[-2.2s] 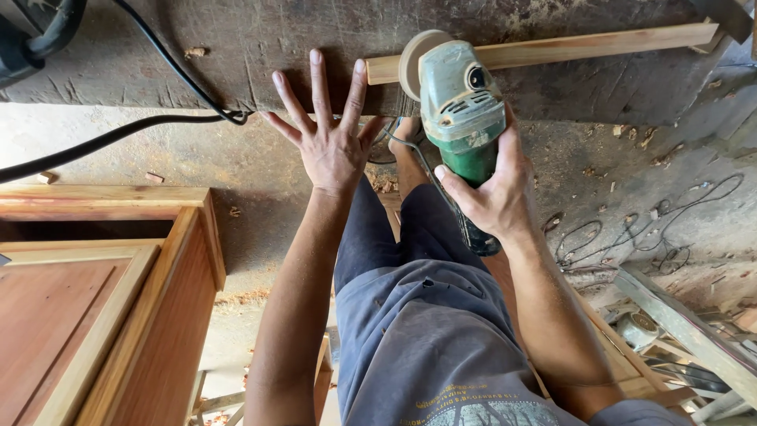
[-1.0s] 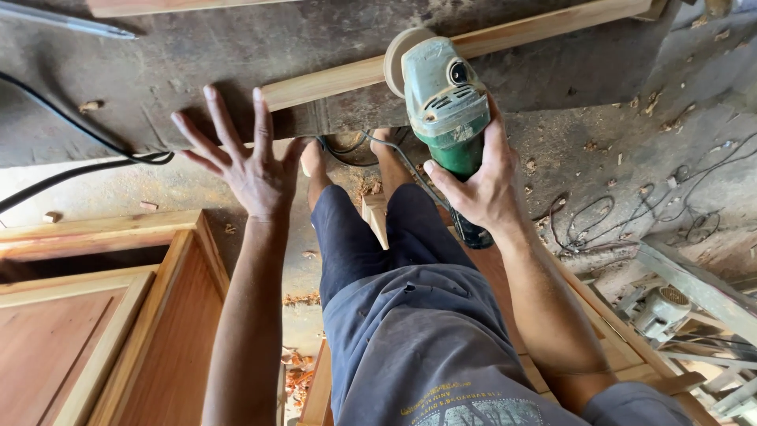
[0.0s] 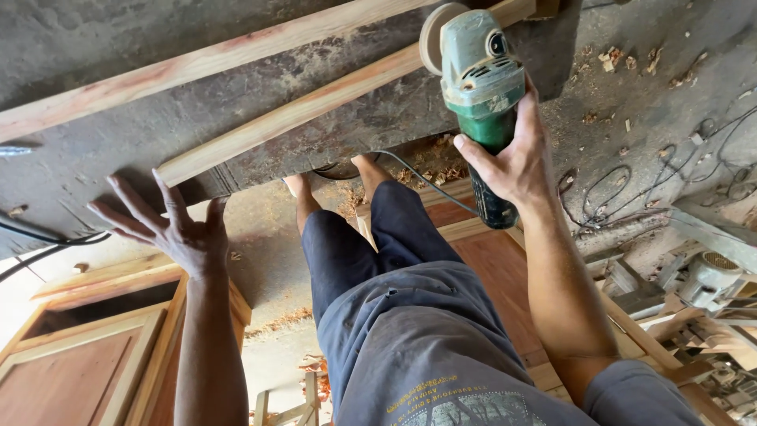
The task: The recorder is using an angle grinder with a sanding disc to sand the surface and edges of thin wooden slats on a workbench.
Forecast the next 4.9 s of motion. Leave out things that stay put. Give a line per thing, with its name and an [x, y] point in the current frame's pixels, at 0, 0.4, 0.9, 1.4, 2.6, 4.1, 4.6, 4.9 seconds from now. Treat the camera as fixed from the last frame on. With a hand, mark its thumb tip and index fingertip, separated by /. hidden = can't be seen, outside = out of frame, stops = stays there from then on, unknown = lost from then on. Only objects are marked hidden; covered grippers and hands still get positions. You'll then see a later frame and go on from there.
green and grey angle grinder: [483, 101] [464, 109] [474, 104] [591, 74] [435, 193] [171, 234] [175, 230] [163, 236]
thin pale wooden slat: [349, 88] [357, 87] [362, 85] [367, 89] [328, 106] [280, 104] [283, 102] [287, 100]
left hand: [224, 197]/[157, 171] [230, 203]/[163, 175] [229, 206]/[170, 186] [229, 205]/[159, 183] [217, 189]/[130, 172] [191, 200]/[138, 181] stops
right hand: [457, 140]/[513, 70] [453, 150]/[488, 93] [458, 146]/[510, 76] [556, 112]/[619, 59] [416, 228]/[449, 171] [179, 272]/[173, 199] [184, 268]/[175, 197] [177, 272]/[162, 207]

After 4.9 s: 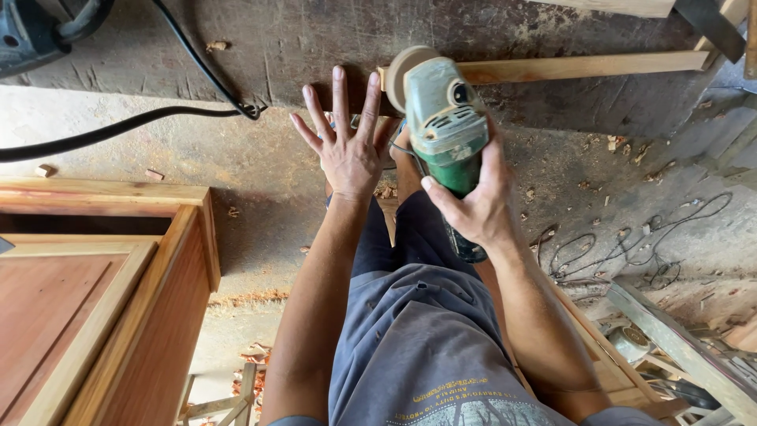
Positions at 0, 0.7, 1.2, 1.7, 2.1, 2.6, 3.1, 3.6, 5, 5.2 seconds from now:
green and grey angle grinder: [447, 140] [518, 136] [595, 130] [659, 136] [702, 142] outside [707, 242] [730, 241] [481, 131] [451, 124]
thin pale wooden slat: [543, 69] [557, 69] [568, 67] [556, 77] [550, 81] [593, 82] [580, 74] [567, 67] [537, 51] [527, 49]
left hand: [397, 119]/[375, 79] [402, 117]/[380, 76] [405, 114]/[381, 74] [409, 117]/[381, 74] [411, 122]/[385, 80] [496, 136]/[480, 83] unknown
right hand: [428, 180]/[478, 111] [491, 174]/[551, 108] [561, 166]/[631, 113] [622, 166]/[697, 116] [664, 167]/[739, 127] [749, 183]/outside [679, 263]/[723, 241] [702, 252]/[738, 234] [454, 170]/[520, 105] [429, 165]/[485, 97]

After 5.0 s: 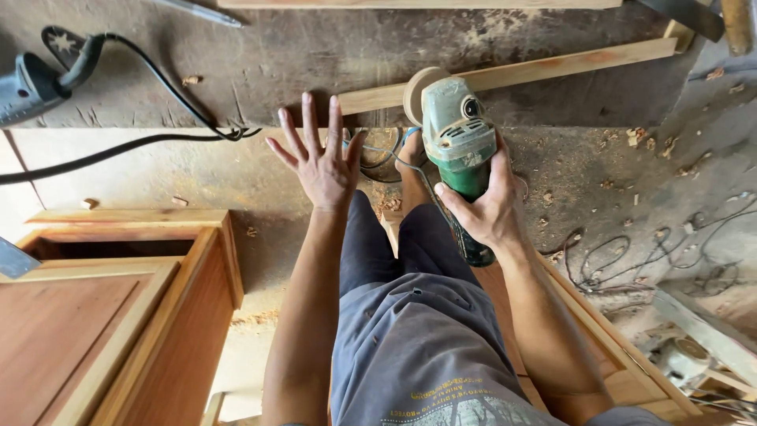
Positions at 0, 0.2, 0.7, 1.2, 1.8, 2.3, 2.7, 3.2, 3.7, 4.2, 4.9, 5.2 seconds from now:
green and grey angle grinder: [459, 151] [432, 149] [405, 146] [376, 149] [381, 149] [388, 147] [433, 141] [479, 136] [411, 148] [371, 154] [424, 143] [473, 134]
thin pale wooden slat: [506, 75] [496, 74] [479, 70] [472, 70] [477, 71] [481, 70] [491, 69] [498, 73] [485, 72] [476, 74] [484, 73] [483, 75]
left hand: [363, 133]/[334, 100] [354, 129]/[332, 99] [347, 128]/[326, 100] stops
right hand: [440, 188]/[490, 125] [416, 186]/[458, 123] [393, 185]/[427, 119] [368, 190]/[400, 118] [372, 188]/[401, 119] [380, 187]/[414, 114] [416, 180]/[461, 117] [456, 174]/[503, 119] [399, 189]/[437, 123] [362, 194]/[394, 124] [410, 181]/[453, 113] [454, 172]/[502, 111]

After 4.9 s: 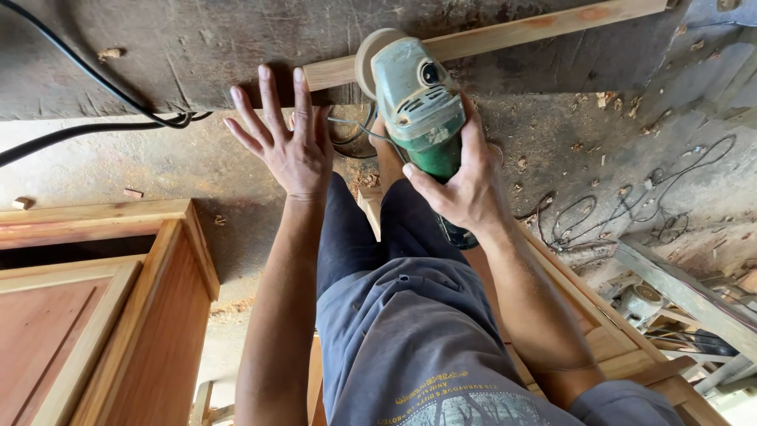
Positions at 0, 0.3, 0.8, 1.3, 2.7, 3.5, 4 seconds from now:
green and grey angle grinder: [423, 123] [476, 112] [541, 104] [581, 98] [662, 92] [638, 93] [703, 90]
thin pale wooden slat: [485, 39] [484, 41] [465, 47] [492, 42] [458, 61] [432, 64] [426, 70]
left hand: [324, 103]/[297, 72] [324, 102]/[299, 72] [322, 105]/[295, 75] [324, 105]/[300, 69] [301, 97]/[296, 102] [299, 90]/[292, 94] [293, 94]/[284, 97]
right hand: [408, 166]/[457, 88] [456, 155]/[510, 84] [511, 144]/[574, 81] [550, 134]/[605, 80] [629, 122]/[695, 71] [610, 127]/[681, 71] [666, 117]/[743, 73]

